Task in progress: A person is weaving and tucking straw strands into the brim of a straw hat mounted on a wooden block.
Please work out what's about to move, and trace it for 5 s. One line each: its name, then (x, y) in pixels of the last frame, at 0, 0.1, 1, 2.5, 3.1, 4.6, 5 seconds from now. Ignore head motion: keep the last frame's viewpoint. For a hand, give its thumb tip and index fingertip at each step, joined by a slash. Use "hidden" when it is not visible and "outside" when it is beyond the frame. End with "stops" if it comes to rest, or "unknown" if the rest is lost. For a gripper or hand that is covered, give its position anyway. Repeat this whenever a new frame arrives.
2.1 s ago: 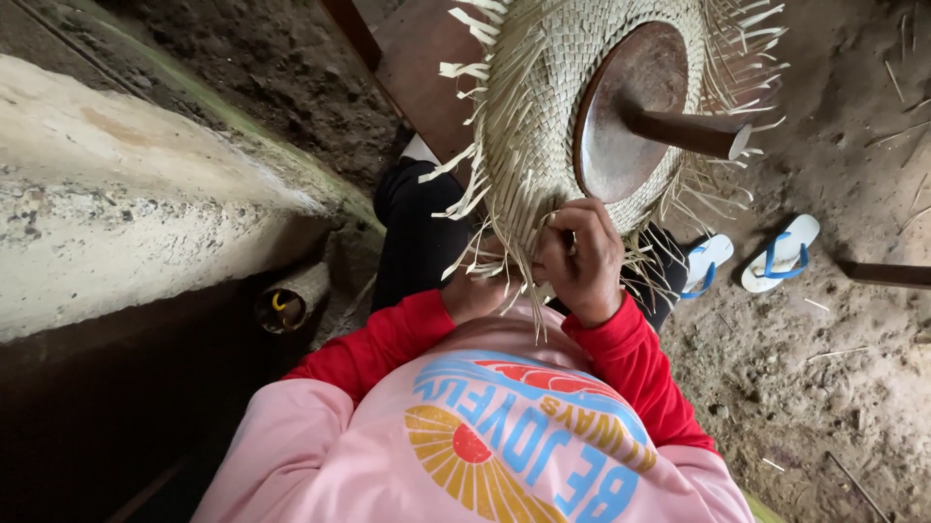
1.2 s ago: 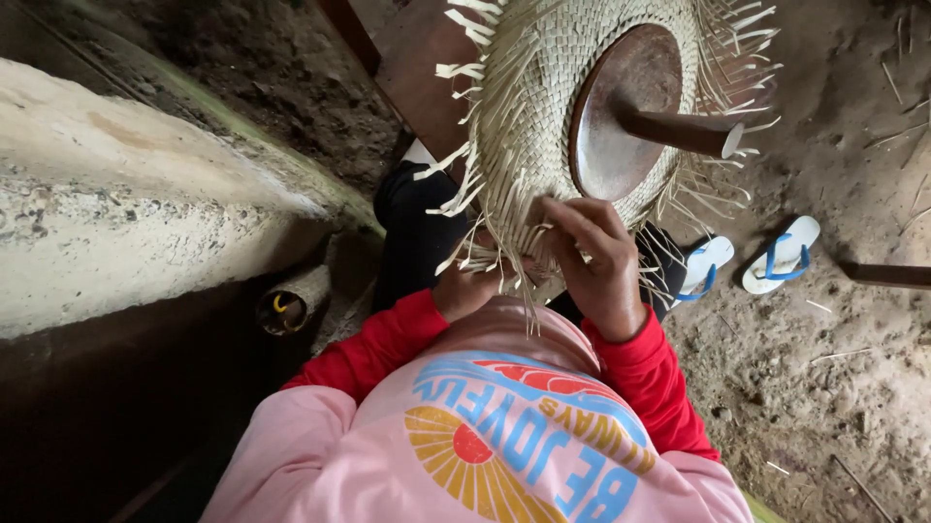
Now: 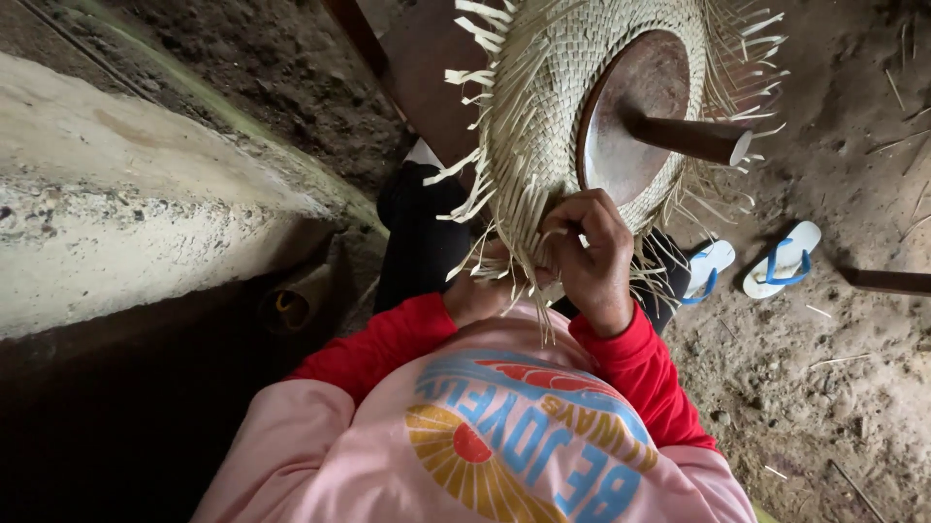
left hand: (545, 279)/(553, 266) (524, 282)/(529, 263) (527, 279)/(522, 243) (529, 256)/(518, 254) (520, 254)/(515, 262) (531, 243)/(526, 224) (525, 259)/(519, 251)
right hand: (552, 217)/(550, 223) (554, 216)/(555, 217) (551, 227)/(552, 233) (542, 221)/(542, 228) (536, 233)/(534, 233) (525, 235)/(526, 228) (545, 203)/(547, 208)

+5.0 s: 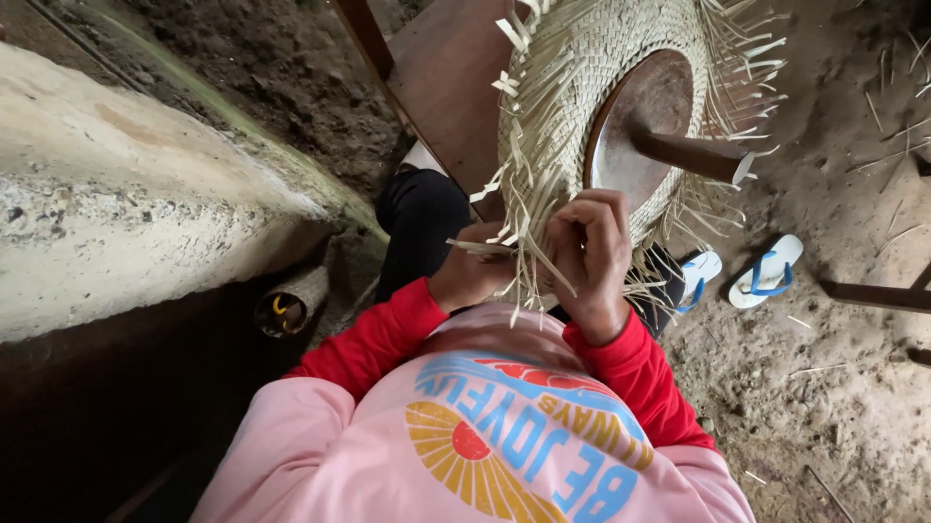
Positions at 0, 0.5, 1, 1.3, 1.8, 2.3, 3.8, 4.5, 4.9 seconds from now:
left hand: (532, 267)/(526, 259) (522, 233)/(516, 242) (547, 254)/(514, 255) (548, 256)/(515, 261) (535, 229)/(528, 246) (547, 255)/(536, 252) (540, 224)/(521, 224) (523, 220)/(524, 218) (534, 220)/(530, 218)
right hand: (557, 213)/(559, 218) (556, 212)/(572, 217) (554, 223)/(551, 226) (565, 201)/(562, 207) (556, 222)/(558, 222) (567, 205)/(558, 210) (558, 177)/(576, 181) (555, 189)/(558, 190) (573, 172)/(579, 177)

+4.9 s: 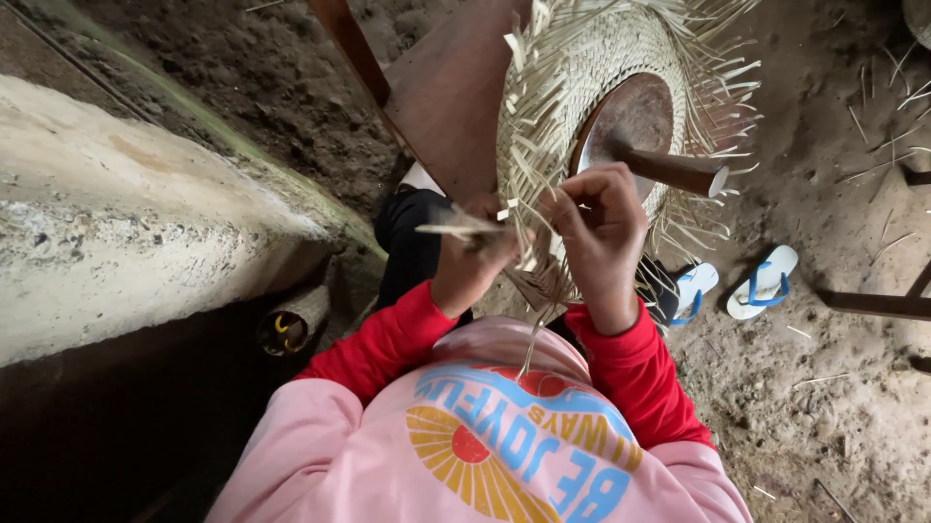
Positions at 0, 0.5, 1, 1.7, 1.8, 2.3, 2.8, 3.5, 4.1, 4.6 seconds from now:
woven straw hat on wooden block: (604, 144) (607, 137) (613, 141) (622, 139) (620, 137) (613, 135) (609, 129) (607, 123) (596, 130) (613, 163)
left hand: (524, 234)/(520, 232) (514, 215)/(516, 221) (519, 208)/(524, 212) (513, 188)/(519, 181) (510, 184)/(516, 176) (514, 181)/(526, 184) (515, 190)/(517, 175) (518, 184)/(533, 208) (522, 218)/(514, 246) (520, 220)/(541, 237)
right hand: (558, 188)/(564, 193) (537, 218)/(544, 210) (554, 196)/(551, 195) (544, 204)/(551, 194) (543, 200)/(550, 190) (548, 171)/(552, 181) (553, 161)/(570, 164) (533, 175)/(544, 176) (619, 263)/(605, 265) (538, 244)/(547, 230)

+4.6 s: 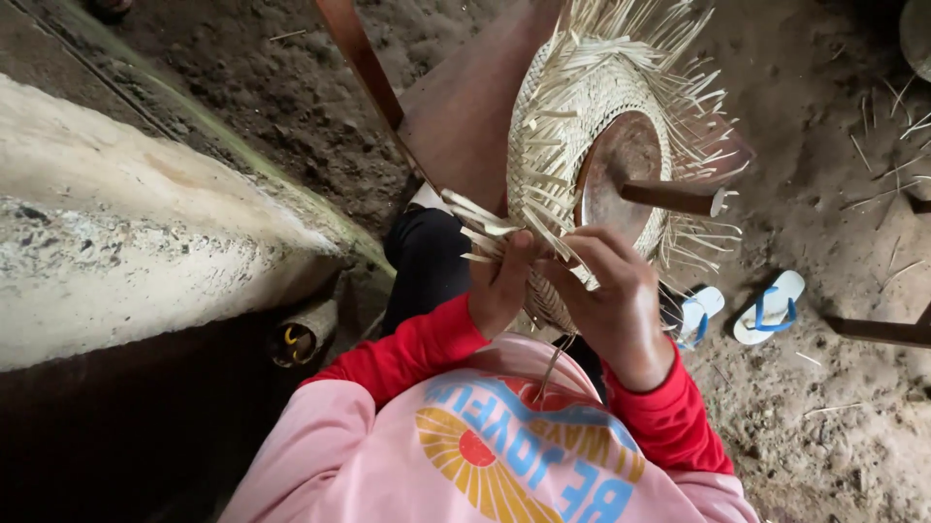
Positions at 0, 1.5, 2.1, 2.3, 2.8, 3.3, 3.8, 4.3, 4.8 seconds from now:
woven straw hat on wooden block: (602, 174) (610, 218) (617, 205) (617, 205) (617, 205) (601, 181) (598, 182) stops
left hand: (524, 234)/(544, 251) (433, 367)/(419, 330) (513, 491)/(540, 496) (514, 417)/(534, 429) (486, 439)/(510, 448) (497, 331)/(497, 263) (535, 238)/(535, 222) (521, 229)/(537, 232) (520, 238)/(521, 220)
right hand: (540, 257)/(550, 243) (527, 323)/(555, 331) (639, 380)/(622, 372) (636, 454)/(621, 451) (651, 476)/(645, 466) (605, 340)/(607, 329) (547, 244)/(551, 235) (538, 234)/(544, 239) (536, 232)/(545, 229)

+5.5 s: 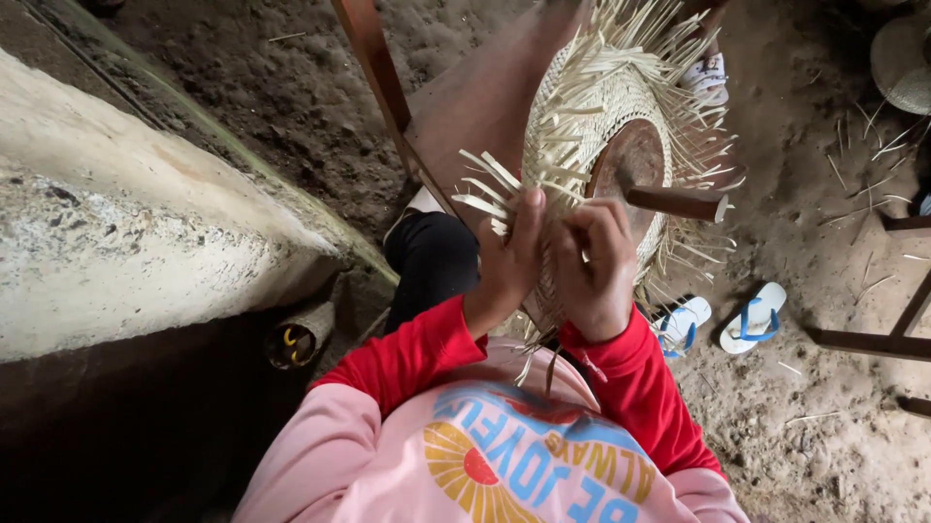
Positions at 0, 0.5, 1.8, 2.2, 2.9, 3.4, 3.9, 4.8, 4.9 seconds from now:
left hand: (514, 221)/(534, 196) (512, 216)/(529, 195) (527, 178)/(533, 195) (529, 183)/(535, 186) (531, 190)/(532, 176) (533, 184)/(539, 176) (527, 182)/(533, 178) (534, 163)/(548, 166) (529, 168)/(543, 172)
right hand: (560, 222)/(564, 226) (563, 220)/(574, 216) (555, 207)/(568, 205) (546, 216)/(554, 212) (570, 185)/(569, 198) (542, 208)/(549, 206) (572, 173)/(575, 191) (559, 192)/(562, 186) (542, 199)/(556, 188)

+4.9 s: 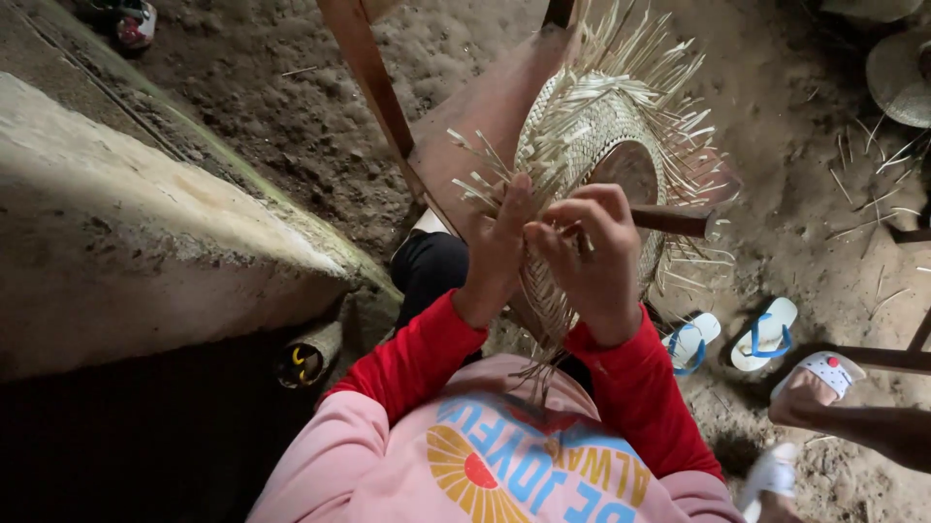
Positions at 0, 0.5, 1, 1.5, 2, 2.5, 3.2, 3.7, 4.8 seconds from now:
left hand: (523, 189)/(536, 193) (517, 186)/(529, 220) (521, 186)/(528, 223) (530, 183)/(533, 220) (530, 190)/(535, 213) (541, 174)/(541, 218) (533, 188)/(528, 226) (546, 184)/(552, 202) (548, 154)/(543, 168)
right hand: (534, 218)/(547, 207) (554, 200)/(557, 204) (551, 204)/(555, 202) (546, 203)/(548, 204) (560, 188)/(564, 196) (552, 206)/(553, 199) (570, 179)/(576, 189) (555, 201)/(558, 194) (555, 184)/(557, 184)

